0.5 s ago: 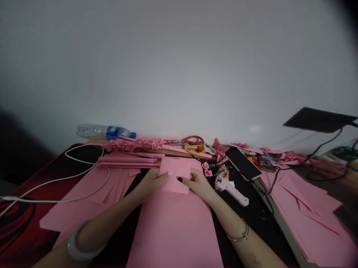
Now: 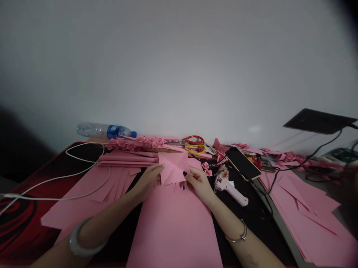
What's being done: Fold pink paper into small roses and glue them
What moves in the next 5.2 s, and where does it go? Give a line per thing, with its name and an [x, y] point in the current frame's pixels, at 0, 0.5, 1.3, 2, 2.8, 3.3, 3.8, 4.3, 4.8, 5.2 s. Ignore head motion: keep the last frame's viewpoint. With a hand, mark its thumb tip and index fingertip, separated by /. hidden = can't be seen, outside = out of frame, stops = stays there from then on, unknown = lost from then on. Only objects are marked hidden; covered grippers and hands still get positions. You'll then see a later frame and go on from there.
small pink paper square: [173, 167] [171, 171] [171, 179] [170, 178] [171, 175] [176, 171] [170, 173] [175, 179] stops
left hand: [169, 167]/[171, 168] [165, 161]/[173, 164] [175, 177]/[175, 180] unknown
right hand: [184, 173]/[182, 178] [179, 182]/[173, 168] [178, 179]/[185, 190] [181, 172]/[185, 187] [190, 167]/[190, 179] [193, 166]/[197, 178] [184, 174]/[182, 175] [183, 175]/[184, 182] [191, 182]/[180, 175] [185, 177]/[179, 173]

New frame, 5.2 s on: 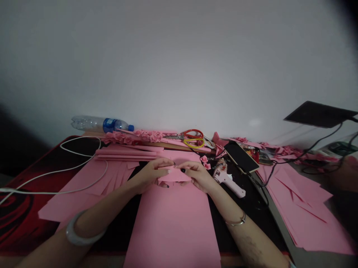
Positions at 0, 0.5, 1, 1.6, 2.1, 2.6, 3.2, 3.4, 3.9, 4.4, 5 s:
small pink paper square: [174, 175] [173, 172] [172, 171] [174, 168] [173, 168] [174, 168] [174, 168] [174, 168] [174, 168] [175, 168] [177, 182]
left hand: [172, 171]/[174, 165] [173, 170]/[174, 164] [172, 169]/[174, 163] [171, 169]/[173, 161] [170, 168]/[174, 159] [170, 168]/[174, 159] [171, 168]/[173, 160] [171, 168]/[173, 160] [171, 170]/[173, 162] [170, 170]/[173, 164] [173, 182]/[176, 175]
right hand: [184, 171]/[178, 166] [180, 171]/[177, 163] [180, 171]/[177, 162] [181, 168]/[179, 159] [181, 168]/[180, 159] [182, 167]/[180, 159] [182, 167]/[180, 159] [182, 166]/[181, 159] [182, 166]/[181, 159] [182, 168]/[180, 160] [177, 176]/[187, 182]

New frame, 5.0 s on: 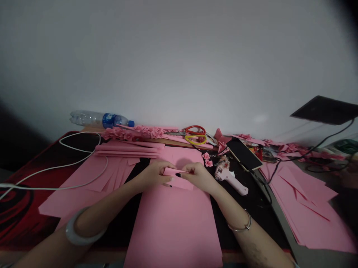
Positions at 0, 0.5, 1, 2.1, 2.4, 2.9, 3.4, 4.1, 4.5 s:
small pink paper square: [178, 179] [180, 179] [178, 173] [173, 176] [175, 171] [175, 171] [177, 169] [176, 162] [180, 163]
left hand: [175, 180]/[178, 173] [176, 179]/[179, 170] [172, 173]/[176, 164] [172, 165]/[163, 172] [170, 161]/[158, 168] [169, 159]/[155, 169] [175, 179]/[178, 158] [174, 174]/[175, 154] [173, 164]/[176, 155]
right hand: [178, 174]/[189, 179] [180, 169]/[194, 175] [188, 160]/[199, 169] [180, 167]/[186, 173] [183, 163]/[189, 169] [184, 162]/[190, 167] [184, 161]/[184, 160] [181, 170]/[182, 155] [181, 166]/[180, 166]

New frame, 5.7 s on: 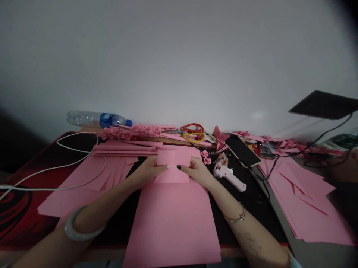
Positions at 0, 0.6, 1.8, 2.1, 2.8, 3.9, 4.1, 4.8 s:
left hand: [174, 167]/[179, 163] [162, 157]/[171, 161] [173, 167]/[173, 158] [172, 166]/[174, 157] [170, 166]/[173, 157] [170, 167]/[170, 152] stops
right hand: [178, 167]/[177, 165] [191, 163]/[182, 164] [180, 165]/[176, 158] [179, 168]/[175, 158] [178, 168]/[176, 155] [178, 166]/[176, 154] [177, 166]/[176, 155] [180, 163]/[178, 155]

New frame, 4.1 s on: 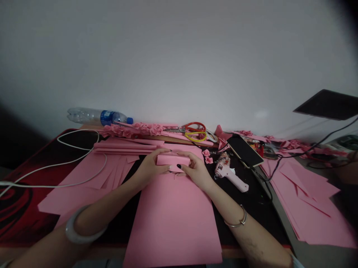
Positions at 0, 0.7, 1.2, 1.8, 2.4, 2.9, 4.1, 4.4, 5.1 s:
small pink paper square: [173, 162] [171, 162] [172, 163] [176, 176] [173, 165] [174, 165] [173, 165] [179, 159] [178, 162]
left hand: [172, 166]/[171, 152] [172, 165]/[171, 152] [170, 167]/[172, 153] [175, 178]/[179, 163] [171, 168]/[173, 155] [171, 166]/[171, 163] [168, 154]/[154, 164] [166, 152]/[162, 146] [175, 171]/[176, 153]
right hand: [179, 165]/[177, 154] [181, 163]/[179, 154] [179, 164]/[179, 157] [177, 166]/[186, 173] [189, 153]/[193, 165] [179, 164]/[183, 167] [181, 161]/[188, 165] [187, 156]/[187, 158] [185, 157]/[183, 155]

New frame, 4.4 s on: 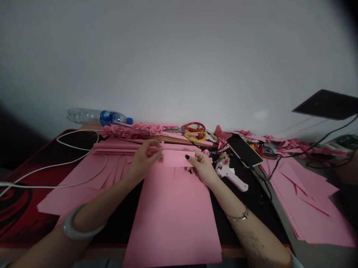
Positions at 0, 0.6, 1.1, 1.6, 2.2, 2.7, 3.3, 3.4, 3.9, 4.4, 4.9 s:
small pink paper square: [178, 159] [178, 162] [178, 160] [176, 160] [174, 161] [175, 161] [178, 155] [177, 154] [173, 167] [173, 160] [178, 154]
left hand: [165, 152]/[162, 146] [175, 171]/[176, 153] [174, 169]/[176, 152] [167, 156]/[158, 167] [171, 159]/[169, 164] [168, 158]/[172, 155] [162, 158]/[162, 157] [161, 156]/[163, 156] [168, 163]/[156, 172] [168, 157]/[170, 157] [160, 155]/[166, 152]
right hand: [187, 156]/[187, 158] [185, 157]/[183, 155] [183, 162]/[184, 151] [182, 161]/[183, 150] [184, 160]/[183, 161] [186, 159]/[184, 156] [196, 156]/[194, 153] [197, 155]/[194, 152] [185, 160]/[181, 153] [183, 160]/[181, 162] [198, 157]/[190, 153]

